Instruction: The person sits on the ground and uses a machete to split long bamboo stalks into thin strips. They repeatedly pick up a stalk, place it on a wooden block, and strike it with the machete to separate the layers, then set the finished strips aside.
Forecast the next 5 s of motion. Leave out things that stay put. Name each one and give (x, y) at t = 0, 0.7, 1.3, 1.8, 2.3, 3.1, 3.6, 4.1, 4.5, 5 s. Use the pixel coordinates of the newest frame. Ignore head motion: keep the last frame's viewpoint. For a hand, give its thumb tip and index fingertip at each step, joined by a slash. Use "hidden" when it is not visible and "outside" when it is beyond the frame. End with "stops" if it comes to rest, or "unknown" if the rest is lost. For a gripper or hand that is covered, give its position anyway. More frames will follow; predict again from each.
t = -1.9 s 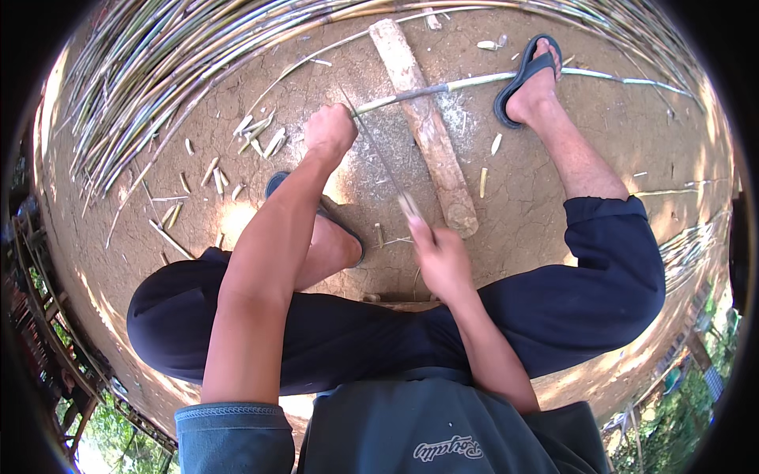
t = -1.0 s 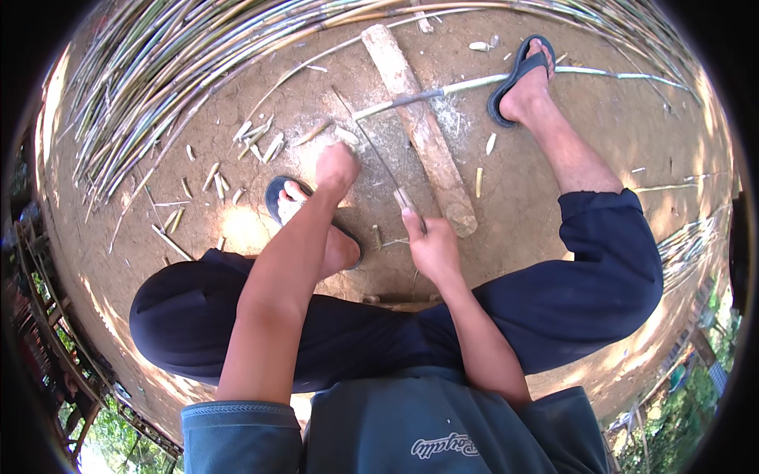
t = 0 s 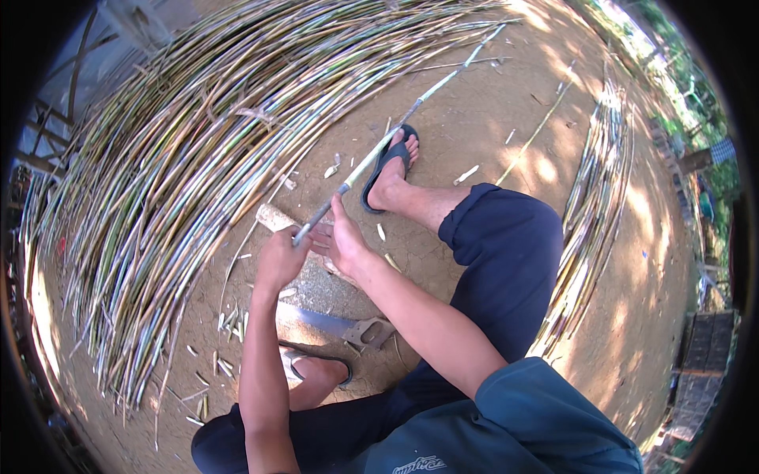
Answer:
pale green bamboo stalk: (394, 133) (640, 171) (653, 196) hidden hidden hidden hidden hidden hidden hidden
tan dry bamboo stalk: hidden hidden hidden (236, 199) (261, 193) (252, 196) (242, 204) (268, 224) (277, 227) (355, 182)
left hand: (311, 238)/(301, 233) (360, 234)/(355, 230) (299, 233)/(297, 239) (241, 285)/(239, 288) (205, 308)/(199, 309) outside (158, 393)/(153, 399) (166, 345)/(157, 346) (187, 360)/(181, 366) (265, 285)/(258, 284)
right hand: (335, 198)/(319, 213) (608, 275)/(606, 271) (626, 278)/(635, 278) (552, 331)/(572, 327) (542, 309)/(561, 296) (385, 172)/(387, 165) (270, 168)/(247, 179) (445, 94)/(437, 95) (416, 91)/(423, 82) (382, 337)/(372, 327)

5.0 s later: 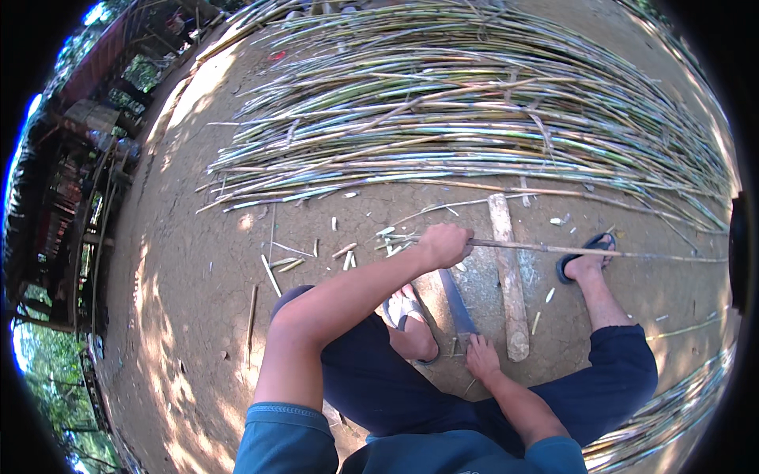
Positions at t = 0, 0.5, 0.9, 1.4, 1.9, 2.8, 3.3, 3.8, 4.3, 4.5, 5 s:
hand saw with wooden handle: (459, 310) (466, 309) (505, 352) (493, 310) (478, 314) (473, 307) (480, 304) (474, 313) (470, 321) (477, 316) (475, 308)
tan dry bamboo stalk: (581, 251) (574, 240) (585, 259) (587, 252) (592, 259) (617, 264) (635, 261) (595, 245) (572, 244) (571, 237) (567, 235)
left hand: (471, 248)/(463, 242) (444, 234)/(440, 229) (448, 256)/(443, 253) (462, 256)/(453, 257) (455, 270)/(446, 268) (439, 270)/(430, 269) (455, 271)/(445, 269) (438, 274)/(430, 273) (447, 275)/(440, 271) (450, 268)/(443, 264) (453, 271)/(444, 268)
right hand: (469, 362)/(472, 349) (484, 363)/(488, 352) (509, 435)/(511, 431) (491, 366)/(493, 364) (484, 370)/(490, 367) (472, 366)/(481, 355) (478, 364)/(486, 354) (478, 367)/(482, 362) (478, 378)/(479, 376) (484, 375)/(486, 373) (486, 352)/(489, 361)

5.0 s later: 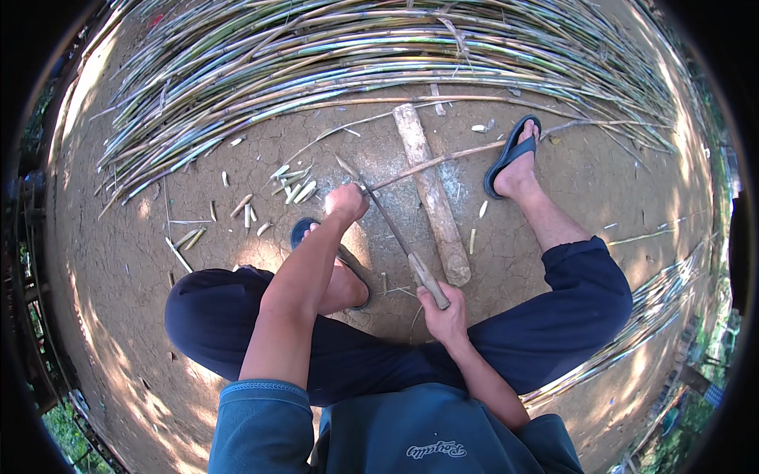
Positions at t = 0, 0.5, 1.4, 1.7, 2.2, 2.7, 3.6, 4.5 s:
hand saw with wooden handle: (400, 241) (398, 241) (404, 250) (403, 242) (401, 231) (393, 222) (406, 236) (401, 229)
left hand: (369, 198)/(358, 197) (372, 199)/(361, 200) (370, 208)/(365, 207) (370, 208)/(366, 206) (370, 208)/(367, 207) (370, 208)/(367, 208) (372, 210)/(371, 207) (371, 202)/(367, 202)
right hand: (423, 291)/(429, 300) (424, 301)/(424, 305) (430, 304)/(434, 313) (427, 289)/(431, 301) (426, 276)/(429, 288) (416, 263)/(422, 274) (428, 280)/(434, 292) (423, 270)/(431, 297)

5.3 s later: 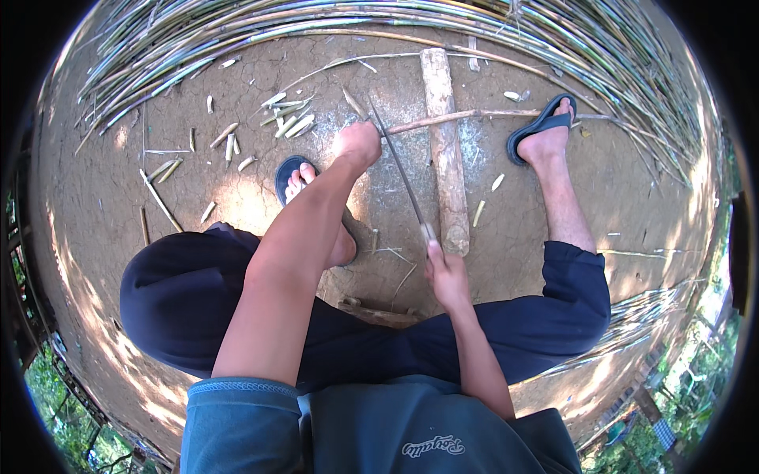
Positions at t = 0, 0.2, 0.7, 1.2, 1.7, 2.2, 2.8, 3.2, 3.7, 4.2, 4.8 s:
hand saw with wooden handle: (410, 193) (404, 178) (405, 175) (408, 193) (417, 211) (420, 196) (424, 212) (422, 216) (419, 210) (421, 211) (412, 186)
left hand: (369, 144)/(366, 139) (370, 144)/(367, 143) (367, 140)/(366, 140) (368, 142)/(366, 142) (367, 139)/(364, 137) (366, 136)/(361, 136) (369, 138)/(364, 135) (369, 141)/(365, 137) (372, 149)/(367, 145) (371, 153)/(366, 149) (374, 159)/(370, 155)
right hand: (432, 241)/(431, 276) (424, 220)/(430, 254) (425, 210)/(430, 243) (432, 250)/(436, 283) (439, 273)/(439, 306) (452, 257)/(456, 290) (441, 287)/(445, 287) (437, 283)/(446, 299) (438, 280)/(442, 289) (439, 284)/(442, 292) (430, 241)/(434, 248)

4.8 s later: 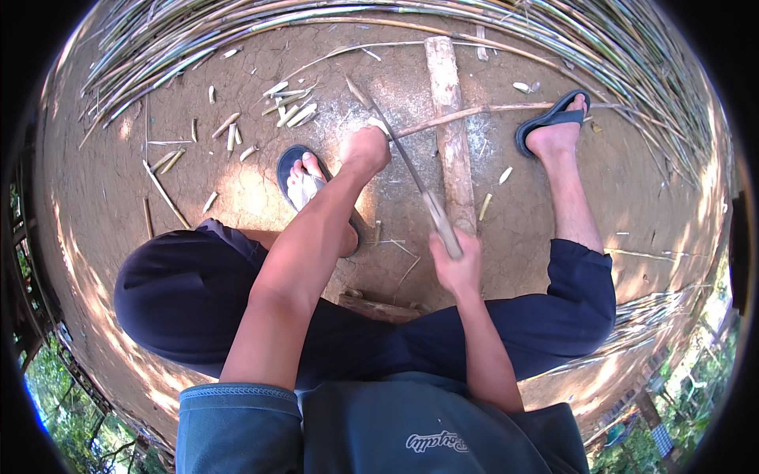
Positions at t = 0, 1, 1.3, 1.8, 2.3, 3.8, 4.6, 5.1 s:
hand saw with wooden handle: (416, 178) (407, 158) (422, 194) (420, 197) (406, 165) (404, 169) (401, 179) (406, 189)
tan dry bamboo stalk: (524, 107) (528, 109) (524, 107) (547, 112) (547, 112) (540, 123) (527, 122) (529, 123)
left hand: (378, 149)/(375, 145) (379, 147)/(374, 144) (376, 146)/(370, 142) (470, 184)/(473, 176) outside (385, 135)/(361, 129) (378, 143)/(364, 137) (384, 141)/(367, 138)
right hand: (434, 235)/(438, 242) (422, 210)/(426, 217) (439, 260)/(441, 262) (416, 219)/(419, 223) (415, 216)/(418, 219) (407, 220)/(412, 227) (406, 240)/(411, 247) (410, 256)/(416, 265)

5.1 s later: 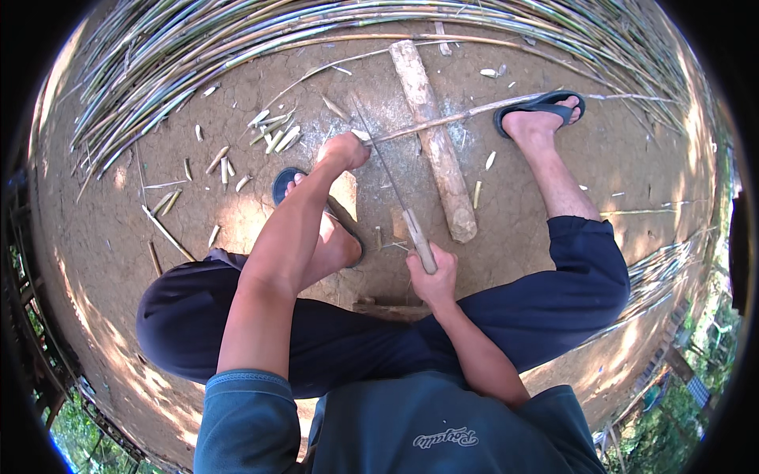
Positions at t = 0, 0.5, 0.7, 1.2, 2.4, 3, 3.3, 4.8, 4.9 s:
hand saw with wooden handle: (395, 190) (401, 193) (395, 183) (403, 193) (394, 185) (424, 218) (424, 220) (435, 233) (437, 228)
tan dry bamboo stalk: (502, 103) (500, 104) (502, 104) (502, 104) (490, 97) (510, 106) (512, 115) (531, 128) (531, 126)
left hand: (367, 149)/(351, 150) (370, 152)/(355, 155) (371, 154)/(359, 155) (372, 155)/(357, 156) (357, 145)/(346, 148) (372, 152)/(363, 153) (369, 150)/(360, 154) (385, 169)/(379, 167) (393, 169)/(382, 170)
right hand: (412, 252)/(419, 259) (420, 261)/(422, 264) (414, 244)/(417, 249) (421, 256)/(425, 261) (421, 252)/(425, 256) (443, 289)/(444, 291) (447, 295)/(448, 297) (454, 307)/(457, 310) (452, 300)/(456, 304)

